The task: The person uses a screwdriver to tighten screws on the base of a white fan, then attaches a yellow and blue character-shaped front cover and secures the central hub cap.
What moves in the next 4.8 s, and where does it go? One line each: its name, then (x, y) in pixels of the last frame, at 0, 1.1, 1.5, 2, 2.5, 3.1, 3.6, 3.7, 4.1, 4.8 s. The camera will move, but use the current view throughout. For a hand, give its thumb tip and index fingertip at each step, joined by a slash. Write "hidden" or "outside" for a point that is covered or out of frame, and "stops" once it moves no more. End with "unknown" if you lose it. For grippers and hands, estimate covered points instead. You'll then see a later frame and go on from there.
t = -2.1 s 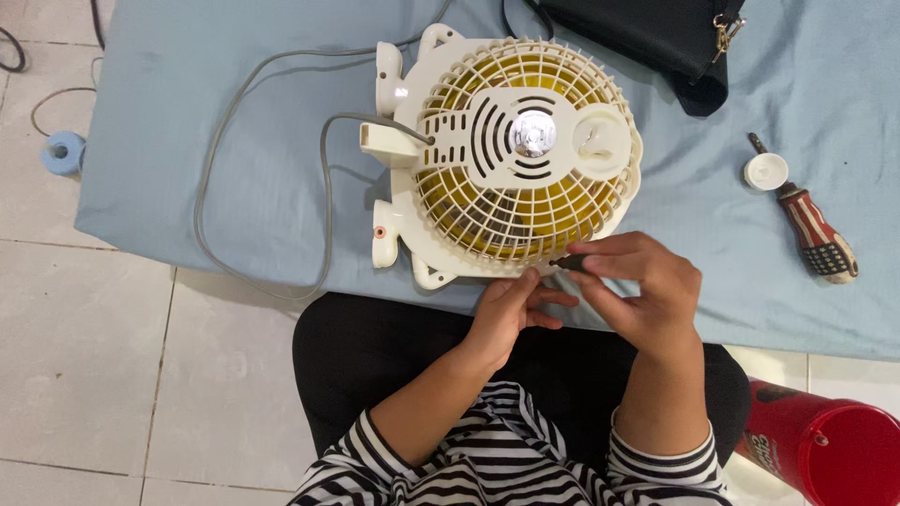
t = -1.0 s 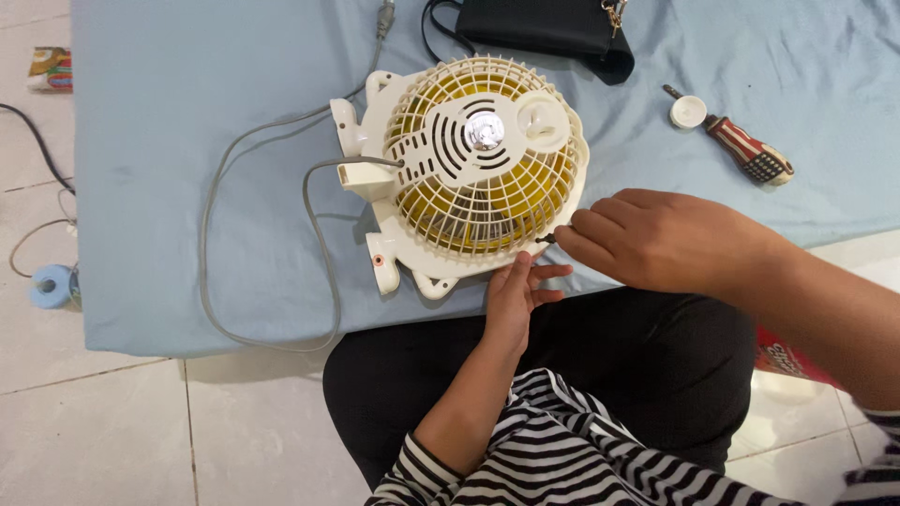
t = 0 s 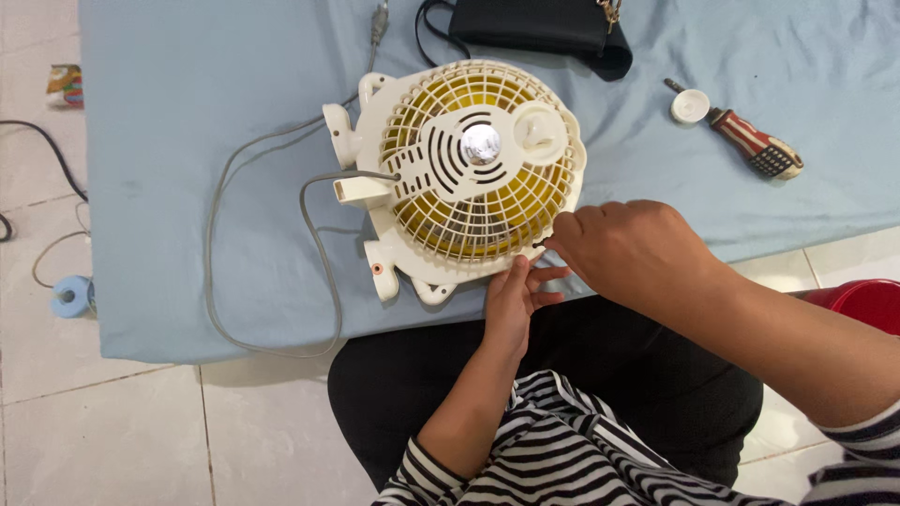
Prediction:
black screwdriver: (548, 243) (544, 240) (552, 243) (540, 231) (544, 242) (548, 249) (556, 252) (554, 248) (616, 267) (619, 284)
left hand: (519, 254)/(544, 247) (519, 256)/(544, 254) (519, 256)/(543, 255) (520, 255)/(550, 254) (524, 259)/(547, 254) (523, 259)/(542, 251) (522, 257)/(544, 251) (521, 256)/(544, 247) (524, 268)/(560, 267) (540, 293)/(546, 291)
right hand: (568, 248)/(590, 243) (592, 259)/(553, 233) (580, 260)/(586, 247) (575, 247)/(559, 226) (588, 247)/(584, 240) (594, 262)/(589, 252) (593, 265)/(604, 260) (590, 260)/(603, 256) (624, 282)/(625, 245) (634, 299)/(632, 271)

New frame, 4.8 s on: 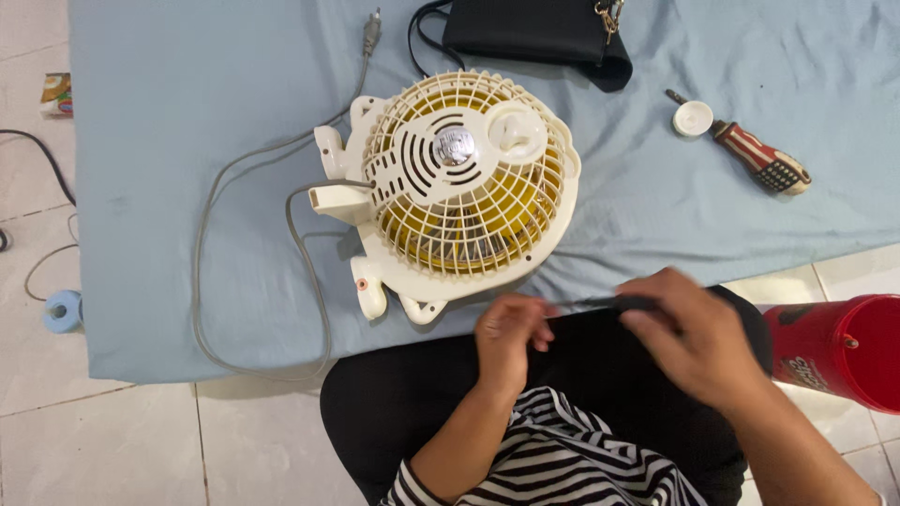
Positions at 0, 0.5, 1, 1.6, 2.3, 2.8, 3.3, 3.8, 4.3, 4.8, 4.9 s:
black screwdriver: (616, 304) (584, 255) (547, 260) hidden hidden (541, 270) (554, 274) (618, 301) (615, 303) (591, 259) (575, 259)
left hand: (537, 309)/(543, 307) (507, 284)/(546, 273) (509, 286)/(543, 276) (514, 285)/(552, 282) (519, 285)/(551, 280) (516, 285)/(549, 279) (511, 276)/(543, 264) (527, 291)/(552, 286) (546, 302)/(549, 310) (507, 283)/(543, 292) (507, 283)/(550, 281)
right hand: (631, 319)/(629, 290) (601, 268)/(595, 240) (591, 270)/(562, 252) (584, 282)/(573, 270) (585, 282)/(571, 270) (577, 284)/(577, 275) (550, 287)/(592, 292) (612, 314)/(612, 282) (627, 315)/(629, 288) (597, 273)/(601, 240) (582, 272)/(582, 241)

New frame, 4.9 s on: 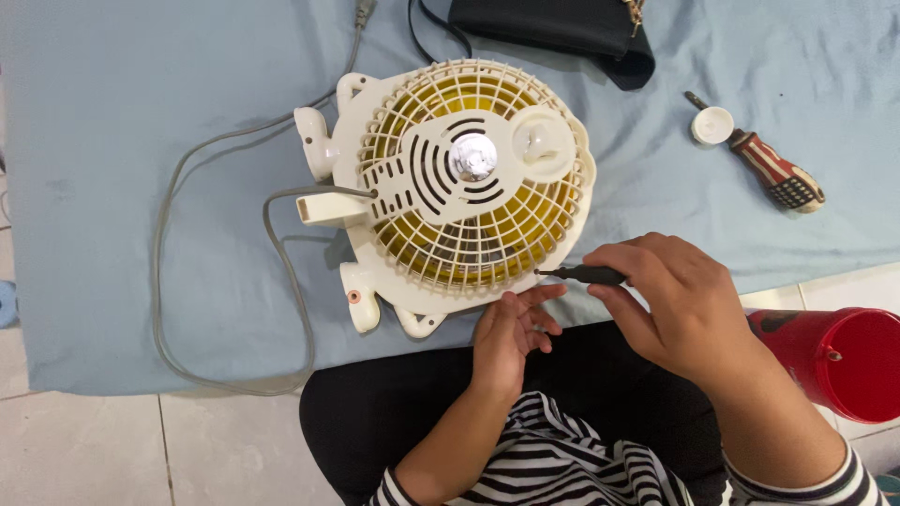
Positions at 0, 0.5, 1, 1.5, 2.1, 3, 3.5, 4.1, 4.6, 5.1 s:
white fan with yellow blades: (461, 183) (464, 183) (467, 182) (469, 183) (467, 183) (457, 186) (452, 194) (466, 215) (468, 206) (483, 211)
black screwdriver: (591, 274) (565, 278) (558, 278) (556, 281) (556, 282) (660, 252) (657, 273) (666, 277) (605, 304) (564, 406)
left hand: (504, 288)/(548, 288) (508, 289)/(550, 285) (512, 286)/(548, 280) (515, 283)/(546, 279) (515, 279)/(546, 278) (520, 277)/(529, 259) (512, 271)/(512, 255) (383, 340)/(381, 326) (407, 256)/(351, 212) (413, 148)/(440, 113)
right hand: (596, 288)/(601, 255) (585, 291)/(571, 255) (589, 293)/(593, 288) (578, 296)/(581, 287) (556, 288)/(585, 299) (680, 259)/(678, 252) (675, 268)/(654, 265) (692, 254)/(669, 258) (627, 289)/(587, 264) (566, 425)/(547, 389)

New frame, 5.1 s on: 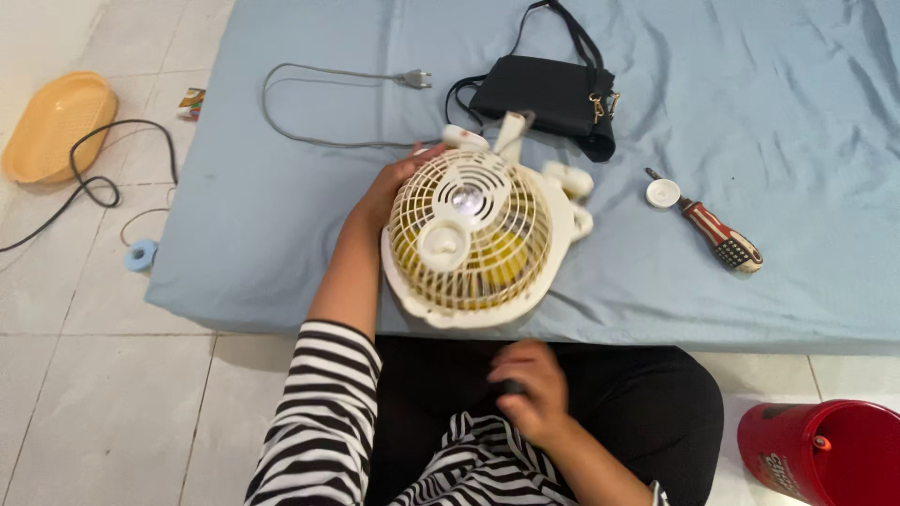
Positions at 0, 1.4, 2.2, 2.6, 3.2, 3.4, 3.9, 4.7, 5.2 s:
white fan with yellow blades: (478, 233) (463, 196) (459, 196) (460, 198) (457, 193) (456, 195) (470, 198) (474, 197) (481, 203)
black screwdriver: (506, 388) (520, 275) (520, 279) (524, 284) (524, 282) (526, 283) (513, 277) (517, 278) (530, 282)
left hand: (416, 168)/(450, 154) (499, 244)/(472, 186) (497, 244)/(472, 191) (501, 245)/(476, 191) (507, 247)/(480, 192) (508, 247)/(479, 192) (512, 246)/(483, 187) (514, 249)/(488, 197) (515, 254)/(487, 198)
right hand: (501, 400)/(497, 375) (508, 287)/(533, 265) (511, 291)/(527, 270) (510, 284)/(529, 270) (513, 281)/(533, 277) (516, 280)/(535, 280) (549, 295)/(520, 272) (558, 301)/(534, 275) (542, 303)/(551, 287)

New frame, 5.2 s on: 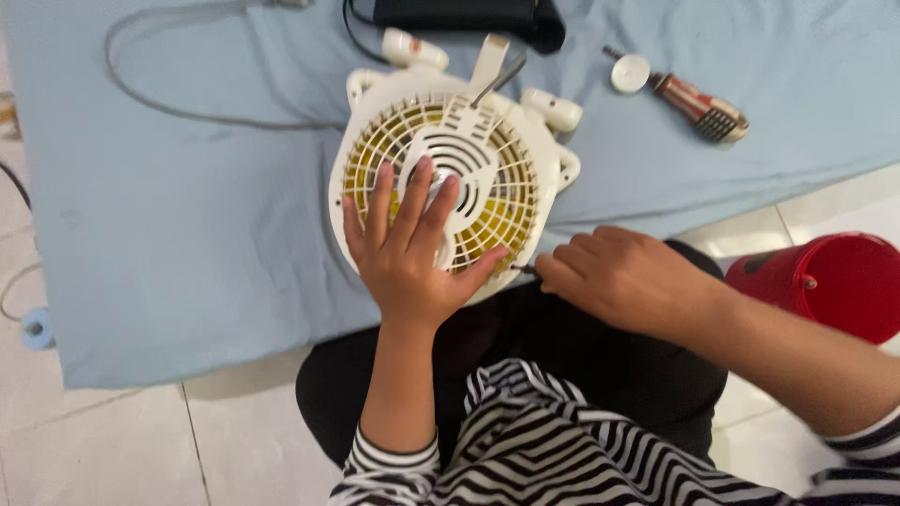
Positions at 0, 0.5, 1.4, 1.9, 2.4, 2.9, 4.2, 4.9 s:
white fan with yellow blades: (444, 183) (473, 201) (454, 176) (449, 174) (450, 175) (450, 177) (445, 173) (442, 169)
black screwdriver: (532, 270) (842, 156) (617, 223) (605, 227) (595, 229) (595, 234) (593, 241) (588, 233)
left hand: (506, 241)/(453, 180) (485, 254)/(462, 174) (534, 217)/(471, 176) (536, 214)/(472, 171) (537, 216)/(474, 173) (537, 217)/(475, 176) (541, 219)/(478, 179) (532, 211)/(471, 171)
right hand: (553, 292)/(559, 271) (887, 167)/(860, 137) (609, 225)/(616, 206) (606, 229)/(596, 213) (604, 233)/(593, 222) (575, 245)/(585, 222) (584, 253)/(593, 234) (586, 245)/(594, 227)

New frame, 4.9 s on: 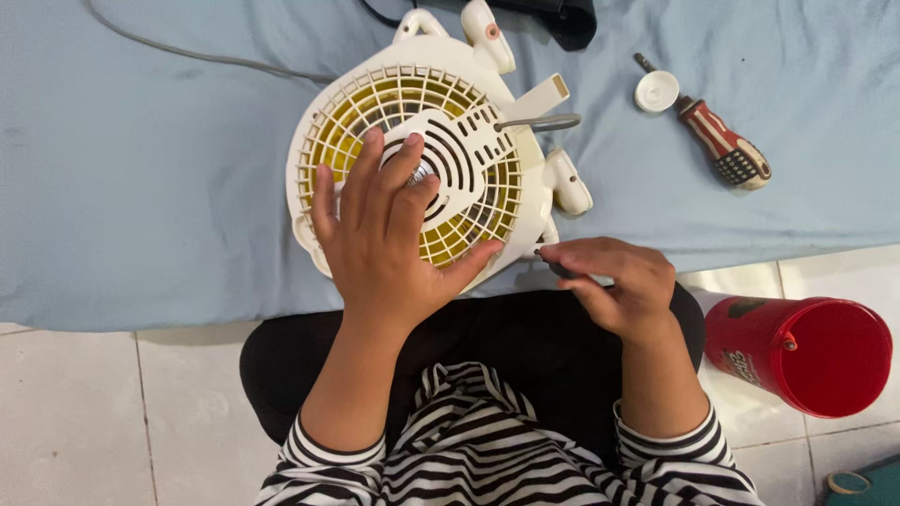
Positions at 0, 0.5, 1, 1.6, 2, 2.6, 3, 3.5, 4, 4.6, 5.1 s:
white fan with yellow blades: (419, 166) (414, 160) (409, 157) (444, 166) (448, 187) stops
black screwdriver: (560, 266) (555, 267) (553, 258) (638, 321) (727, 391) hidden hidden hidden hidden hidden hidden
black screwdriver with yellow collar: hidden hidden hidden hidden hidden hidden hidden hidden hidden outside (753, 342)
left hand: (498, 234)/(433, 181) (495, 233)/(431, 186) (493, 231)/(426, 187) (514, 265)/(466, 213) (688, 398)/(665, 387) (722, 369)/(716, 365) (717, 376)/(713, 369) (721, 380)/(717, 374) (727, 384)/(717, 378) (764, 429)/(774, 428) (635, 370)/(632, 379)
right hand: (555, 278)/(568, 260) (541, 277)/(572, 261) (540, 260)/(579, 254) (631, 340)/(666, 319) (755, 402)/(761, 381) (868, 380)/(871, 372) (756, 370)/(753, 365) (724, 335)/(722, 342) (766, 362)/(776, 351) outside (763, 366)/(844, 299)

